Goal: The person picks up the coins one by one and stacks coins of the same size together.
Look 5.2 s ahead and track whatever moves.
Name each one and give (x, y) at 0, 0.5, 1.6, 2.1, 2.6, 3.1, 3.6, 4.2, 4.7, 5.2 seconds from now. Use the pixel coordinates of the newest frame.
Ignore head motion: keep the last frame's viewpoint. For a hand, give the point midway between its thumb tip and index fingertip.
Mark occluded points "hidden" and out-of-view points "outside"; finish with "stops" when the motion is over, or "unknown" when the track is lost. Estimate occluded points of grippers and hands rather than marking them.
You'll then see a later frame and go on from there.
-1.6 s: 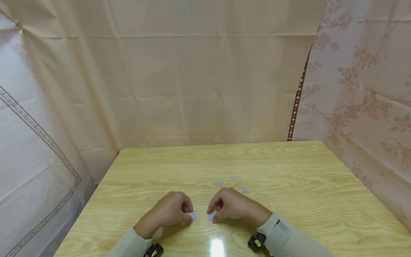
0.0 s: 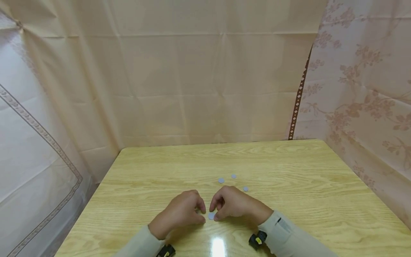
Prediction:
silver coin: (221, 181) (221, 181) (221, 181) (221, 181) (221, 181) (221, 180) (222, 185) (224, 188) stops
right hand: (214, 215) (213, 216) (216, 206) (218, 192) (220, 185) (220, 184) (221, 188) (223, 189) stops

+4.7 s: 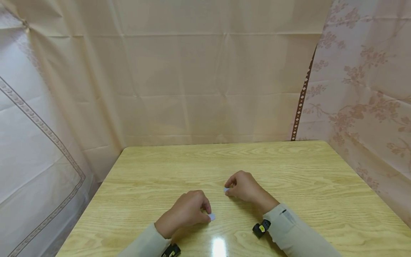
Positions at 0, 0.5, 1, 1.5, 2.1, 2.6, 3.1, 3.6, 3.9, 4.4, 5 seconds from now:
silver coin: (227, 189) (227, 190) (226, 190) (227, 192) (224, 191) (221, 195) (221, 199) (218, 207) (217, 209) (214, 213) (215, 214)
right hand: (226, 191) (227, 191) (226, 192) (225, 193) (223, 194) (221, 197) (221, 203) (218, 210) (216, 213) (213, 216) (217, 215)

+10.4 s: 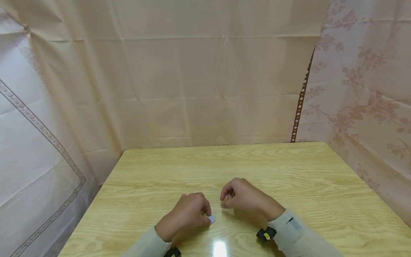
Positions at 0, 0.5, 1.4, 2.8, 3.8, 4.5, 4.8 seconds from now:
small silver coin: hidden hidden (248, 192) (247, 191) (243, 190) (245, 194) (240, 201)
right hand: (223, 204) (233, 192) (247, 191) (248, 193) (244, 192) (245, 195) (240, 203)

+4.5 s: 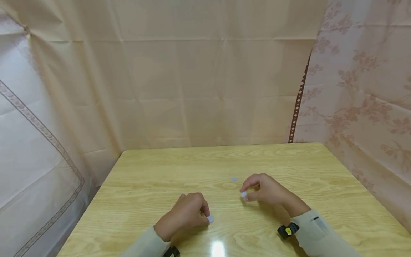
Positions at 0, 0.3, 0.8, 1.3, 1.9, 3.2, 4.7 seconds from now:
small silver coin: (243, 194) (239, 201) (234, 211) (232, 216) (232, 218) stops
left hand: (209, 221) (209, 221) (209, 221) (209, 221) (209, 221) (209, 222) (221, 192)
right hand: (243, 195) (239, 203) (233, 211) (231, 218) stops

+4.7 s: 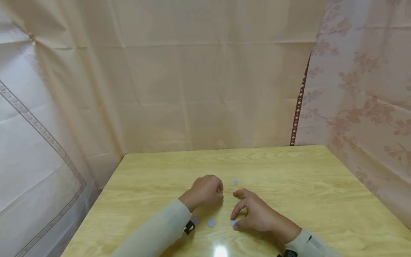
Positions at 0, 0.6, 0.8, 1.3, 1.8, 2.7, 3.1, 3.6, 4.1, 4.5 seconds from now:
left hand: (222, 195) (234, 184) (236, 185) stops

